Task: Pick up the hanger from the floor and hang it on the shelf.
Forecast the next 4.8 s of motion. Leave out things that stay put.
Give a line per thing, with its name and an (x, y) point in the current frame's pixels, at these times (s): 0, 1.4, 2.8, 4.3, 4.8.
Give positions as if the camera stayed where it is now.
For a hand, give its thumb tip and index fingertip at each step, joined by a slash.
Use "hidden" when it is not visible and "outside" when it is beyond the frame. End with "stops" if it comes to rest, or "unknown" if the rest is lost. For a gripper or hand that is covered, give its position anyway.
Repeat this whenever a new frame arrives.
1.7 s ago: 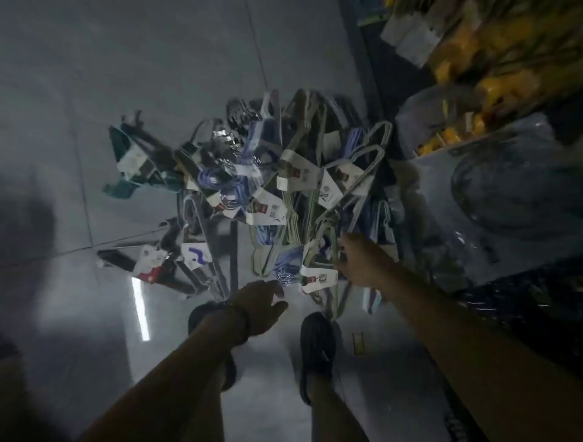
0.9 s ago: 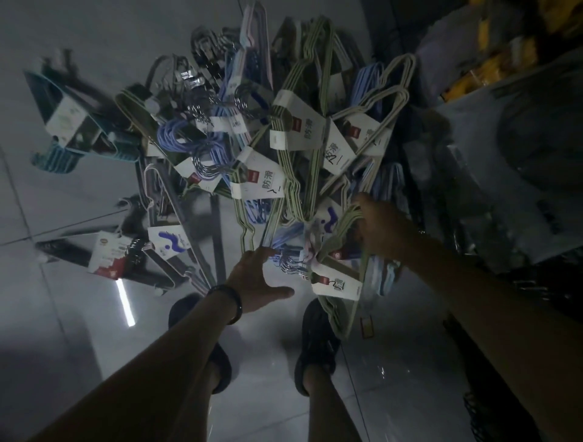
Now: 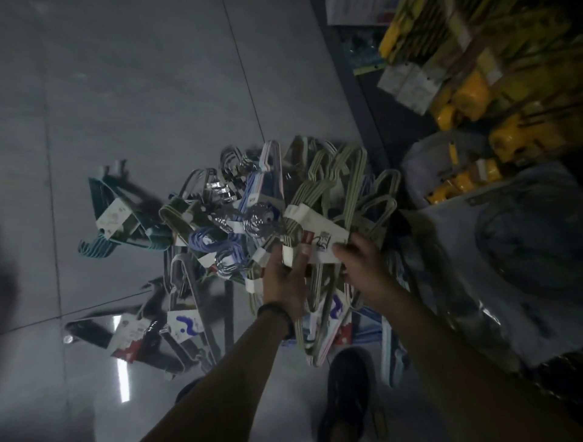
green hanger bundle: (308, 196) outside hidden hidden hidden

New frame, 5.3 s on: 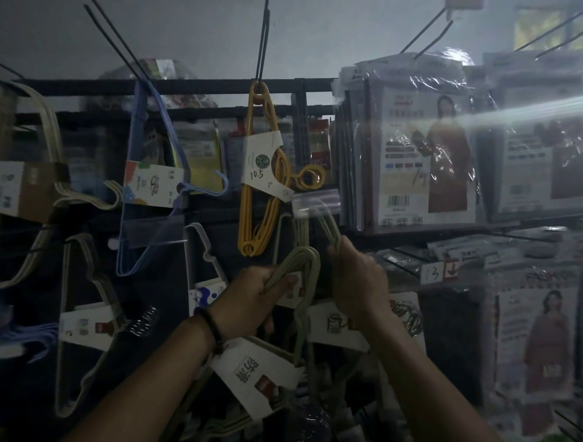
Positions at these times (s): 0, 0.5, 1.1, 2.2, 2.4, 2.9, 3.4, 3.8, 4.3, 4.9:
green hanger bundle: (328, 321) (319, 321) (301, 293) (293, 289) (293, 289) hidden hidden hidden hidden hidden
green hanger bundle: (255, 372) (258, 367) (241, 378) (312, 336) (320, 326) (302, 310) (290, 297) (290, 297) hidden hidden
left hand: (295, 274)/(298, 287) (287, 269)/(299, 259) (255, 275)/(268, 276) (287, 308)/(277, 265) (287, 312)/(286, 270) (281, 310)/(281, 261) (269, 345)/(273, 337) outside unknown
right hand: (334, 249)/(336, 257) (314, 254)/(319, 257) (307, 259)/(308, 254) (311, 270)/(317, 264) (322, 258)/(329, 256) (308, 256)/(312, 251) (300, 265)/(314, 260) outside unknown

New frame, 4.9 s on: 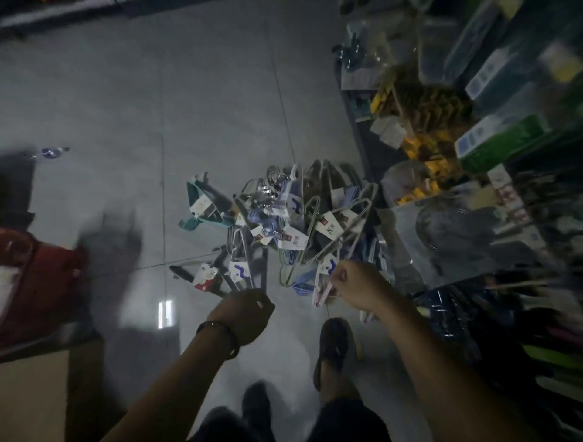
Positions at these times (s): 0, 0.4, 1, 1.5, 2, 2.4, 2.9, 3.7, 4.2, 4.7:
green hanger bundle: (295, 239) (295, 239) (285, 239) (285, 241) (279, 252) (280, 250) (269, 250) (268, 254) (285, 244) (275, 192)
beige hanger bundle: (332, 228) (332, 228) (334, 222) (356, 218) (341, 211) (295, 222) (293, 245) (294, 254) (305, 241) (289, 197)
left hand: (271, 304)/(269, 306) (288, 259)/(270, 253) (270, 256)/(270, 250) (268, 250)/(270, 247) (263, 256)/(266, 259) (268, 244)/(274, 255) (258, 246)/(268, 262) (260, 241)/(260, 259) (251, 211)/(232, 209) (242, 170)/(256, 169)
right hand: (329, 275)/(335, 281) (323, 249)/(323, 253) (331, 229)/(333, 231) (353, 225)/(358, 223) (338, 219)/(343, 216) (311, 248)/(313, 230) (306, 259)/(295, 249) (303, 253)/(307, 235) (319, 253)/(312, 243) (314, 201)/(309, 186)

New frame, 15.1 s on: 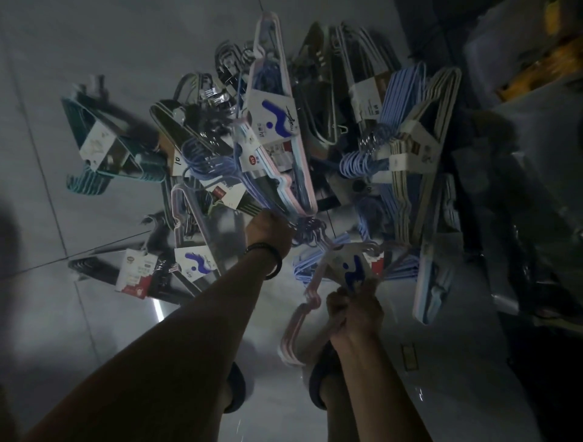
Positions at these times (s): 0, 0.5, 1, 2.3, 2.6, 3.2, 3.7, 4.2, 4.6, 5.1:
pink and blue hanger bundle: (346, 273) (338, 290) (331, 305) (293, 116) (308, 115) hidden hidden hidden hidden hidden

